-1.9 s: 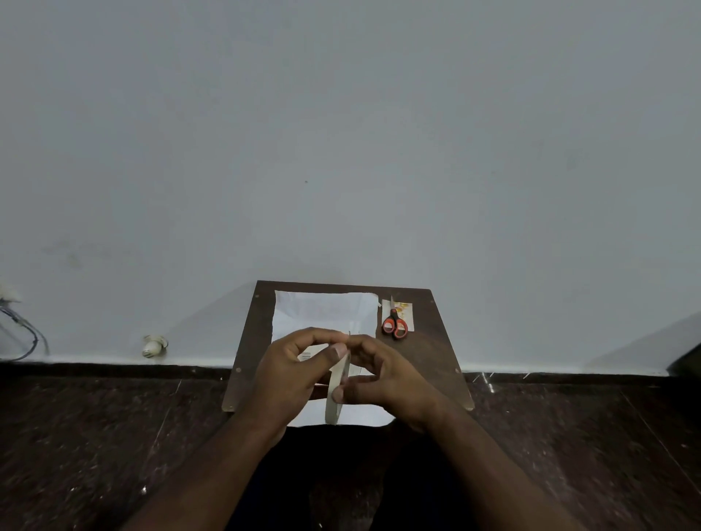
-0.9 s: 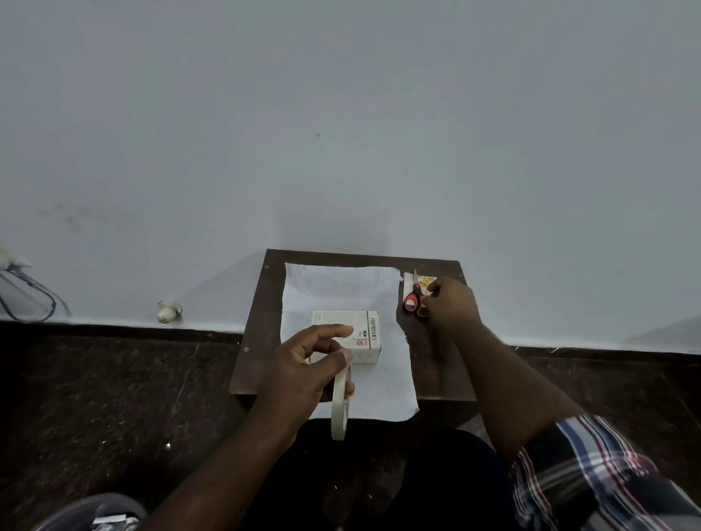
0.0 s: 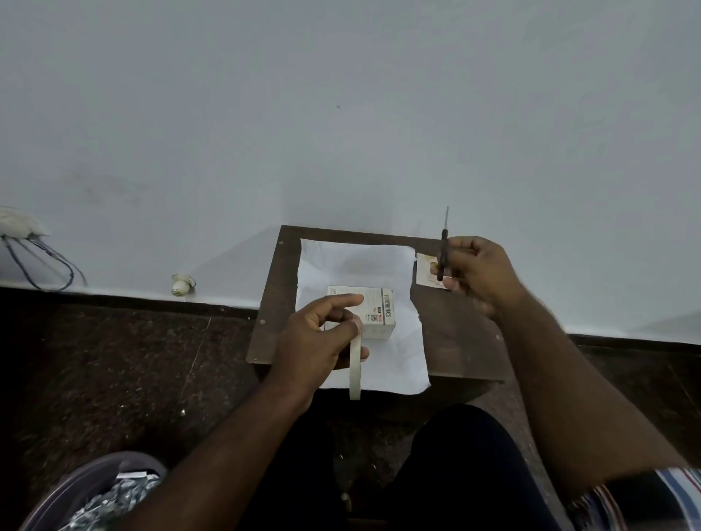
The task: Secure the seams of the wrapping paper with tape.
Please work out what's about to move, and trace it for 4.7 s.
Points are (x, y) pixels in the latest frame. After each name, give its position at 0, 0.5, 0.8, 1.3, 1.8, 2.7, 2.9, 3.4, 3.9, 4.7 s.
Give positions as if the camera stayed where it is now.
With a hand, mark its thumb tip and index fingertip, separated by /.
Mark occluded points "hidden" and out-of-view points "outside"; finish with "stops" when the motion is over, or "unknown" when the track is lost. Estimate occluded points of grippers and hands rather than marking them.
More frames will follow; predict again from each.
roll of clear tape: (355, 363) (351, 385) (351, 391) (349, 393) (356, 389) (356, 351) (360, 354) (359, 369) (341, 335) (451, 323)
red and black scissors: (444, 246) (416, 347) (410, 342) (408, 334) (405, 331) (444, 292) (455, 297) stops
left hand: (358, 320)/(363, 298) (358, 318)/(367, 296) (361, 319)/(372, 294) (359, 320)/(368, 296) (354, 317)/(365, 287) (353, 313)/(345, 275) (357, 315)/(347, 273) (365, 319)/(347, 267) (349, 311)/(328, 280) (378, 336)/(363, 292)
right hand: (444, 260)/(441, 253) (441, 360)/(421, 339) (437, 348)/(417, 333) (434, 337)/(412, 327) (427, 342)/(406, 312) (452, 289)/(445, 292) (381, 297)/(383, 280) (373, 304)/(368, 288) (367, 318)/(371, 303) (449, 342)/(449, 341)

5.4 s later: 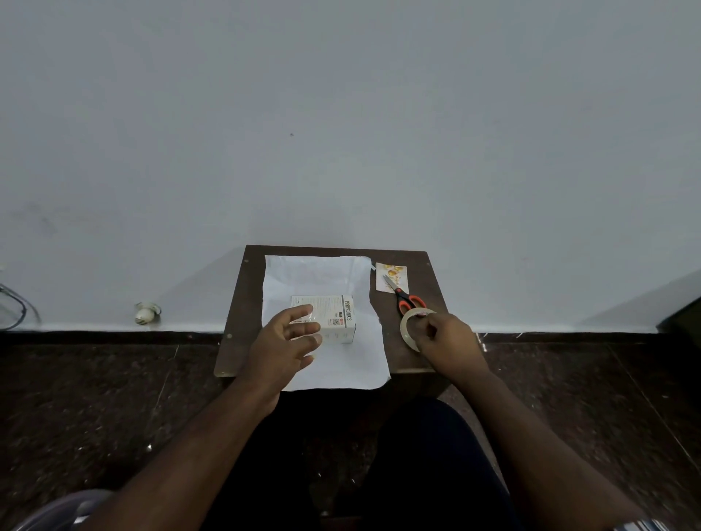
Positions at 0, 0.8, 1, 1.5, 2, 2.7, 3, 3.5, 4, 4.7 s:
blue patterned wrapping paper: (323, 322) (324, 312) (329, 309) (327, 310) (325, 306) (323, 312) (326, 314) (322, 316) (321, 316) (329, 316)
small white cardboard box: (324, 317) (337, 306) (334, 304) (326, 300) (325, 298) hidden hidden hidden hidden hidden
left hand: (319, 336)/(312, 309) (345, 288)/(326, 266) (317, 316)/(320, 263) (307, 313)/(310, 266) (309, 306)/(311, 261) (300, 300)/(312, 242) (307, 297)/(315, 244) (309, 308)/(308, 264) (310, 311)/(311, 279) (308, 316)/(331, 276)
right hand: (419, 330)/(425, 341) (361, 318)/(359, 320) (359, 302)/(362, 304) (356, 307)/(365, 304) (341, 272)/(337, 244) (346, 309)/(340, 308) (341, 323)/(333, 311) (344, 330)/(336, 317) (338, 333)/(332, 317) (349, 319)/(346, 311)

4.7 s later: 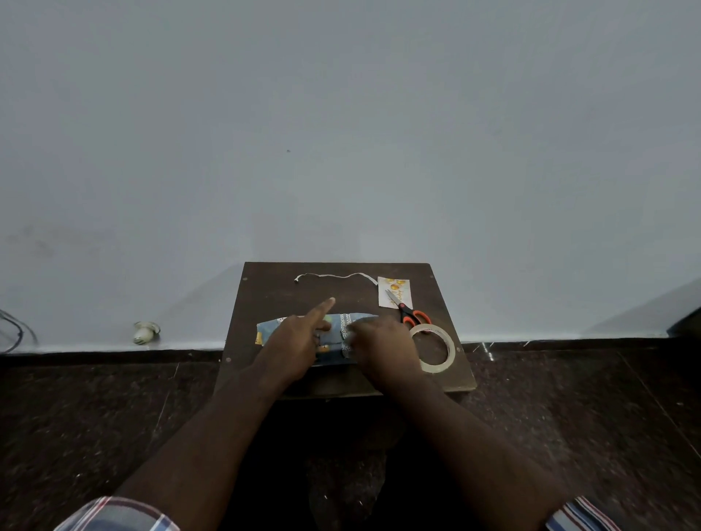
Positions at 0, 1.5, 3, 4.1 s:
small piece of clear tape: hidden (345, 301) (356, 345) (350, 341)
left hand: (309, 338)/(332, 295) (315, 340)/(338, 292) (323, 341)/(354, 338) (324, 344)/(353, 336)
right hand: (352, 339)/(349, 330) (345, 307)/(350, 294) (358, 350)/(366, 343) (355, 344)/(364, 335)

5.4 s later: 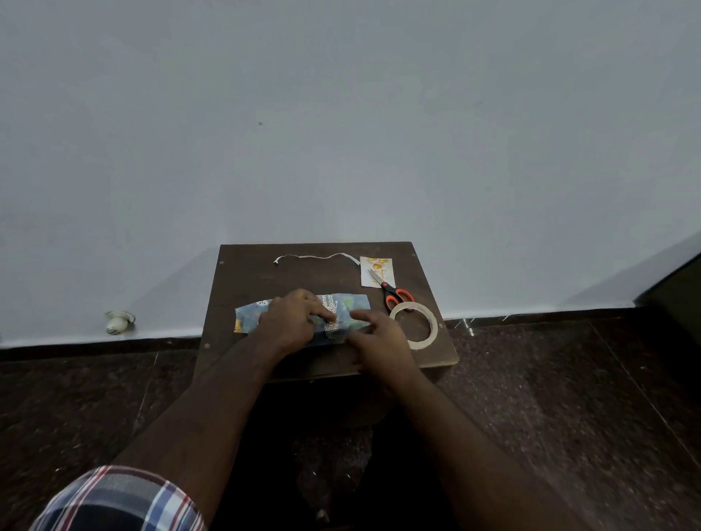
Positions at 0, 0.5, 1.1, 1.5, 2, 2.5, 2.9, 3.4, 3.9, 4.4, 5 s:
roll of clear tape: (413, 325) (413, 325) (413, 325) (413, 325) (372, 319) (323, 323) (314, 320) (314, 353) (309, 357) (305, 352) (309, 367)
blue patterned wrapping paper: (315, 317) (315, 319) (314, 320) (316, 320) (299, 326) stops
left hand: (306, 322)/(336, 318) (306, 325)/(332, 317) (298, 328)/(318, 314) (295, 326)/(316, 314) (349, 316)/(346, 299) (323, 335)/(324, 303) (319, 331)/(319, 296) (320, 334)/(328, 305) (311, 322)/(326, 315) (307, 319)/(317, 312) (303, 320)/(314, 309)
right hand: (351, 337)/(351, 315) (338, 353)/(336, 322) (339, 349)/(332, 320) (413, 343)/(404, 327) (376, 336)/(383, 323) (354, 326)/(350, 319) (339, 321)/(336, 327) (326, 309)/(331, 307) (321, 322)/(322, 273) (300, 366)/(299, 309) (299, 353)/(300, 314)

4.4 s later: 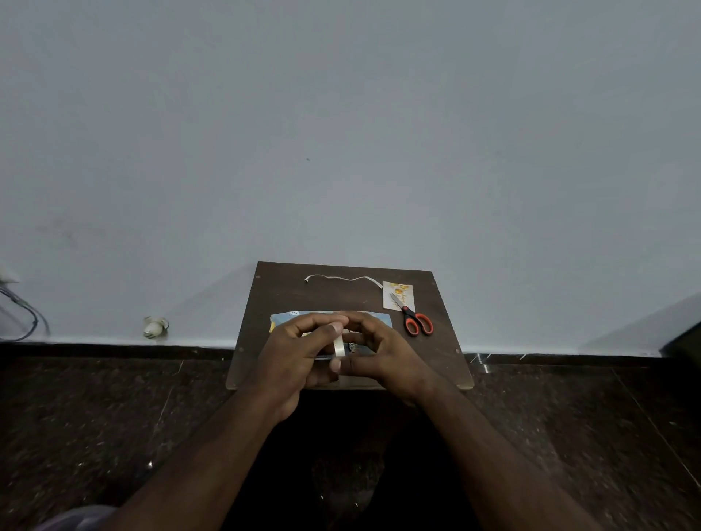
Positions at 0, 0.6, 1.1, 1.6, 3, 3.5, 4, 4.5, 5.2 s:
roll of clear tape: (340, 350) (341, 365) (332, 365) (324, 373) (321, 375) (321, 379) (318, 378) (321, 372) (327, 371)
red and black scissors: (411, 315) (411, 315) (411, 315) (407, 308) (363, 338) (362, 335) (372, 343) (416, 345) (421, 348)
left hand: (341, 323)/(350, 318) (338, 325)/(348, 315) (335, 334)/(341, 312) (325, 338)/(332, 320) (330, 337)/(333, 315) (331, 338)/(336, 317) (324, 335)/(326, 309) (326, 336)/(318, 307) (333, 341)/(322, 302)
right hand: (331, 365)/(333, 316) (331, 354)/(332, 322) (390, 323)/(390, 317) (414, 318)/(417, 319) (383, 347)/(365, 334) (385, 337)/(368, 329) (392, 352)/(379, 340) (421, 352)/(426, 357) (332, 325)/(330, 317)

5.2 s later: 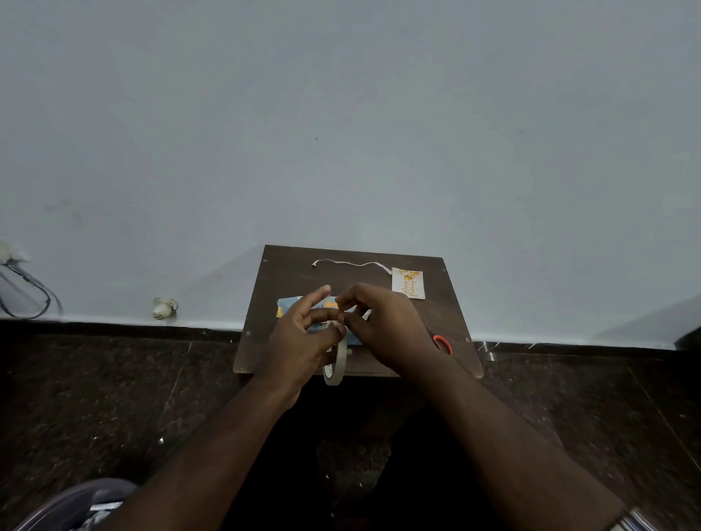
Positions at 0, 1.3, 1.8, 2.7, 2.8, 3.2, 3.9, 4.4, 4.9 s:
roll of clear tape: (335, 359) (325, 322) (419, 282) (411, 282) stops
blue patterned wrapping paper: (332, 315) (332, 315) (332, 315) (332, 315) (332, 315) (332, 315) (344, 317) stops
small piece of clear tape: (330, 293) (300, 292) (340, 283) (346, 293) (345, 295) (344, 302) (368, 325) (372, 321) (348, 329)
left hand: (341, 329)/(330, 288) (320, 317)/(305, 282) (344, 309)/(342, 274) (344, 321)/(351, 286) (344, 322)/(350, 286) (347, 319)/(350, 287) (334, 324)/(343, 309) (324, 327)/(349, 315) (323, 333)/(342, 319)
right hand: (340, 312)/(339, 304) (331, 344)/(337, 329) (425, 304)/(419, 296) (357, 304)/(360, 296) (351, 303)/(354, 297) (350, 303)/(355, 298) (374, 328)/(380, 317) (377, 325)/(383, 317) (355, 335)/(361, 330)

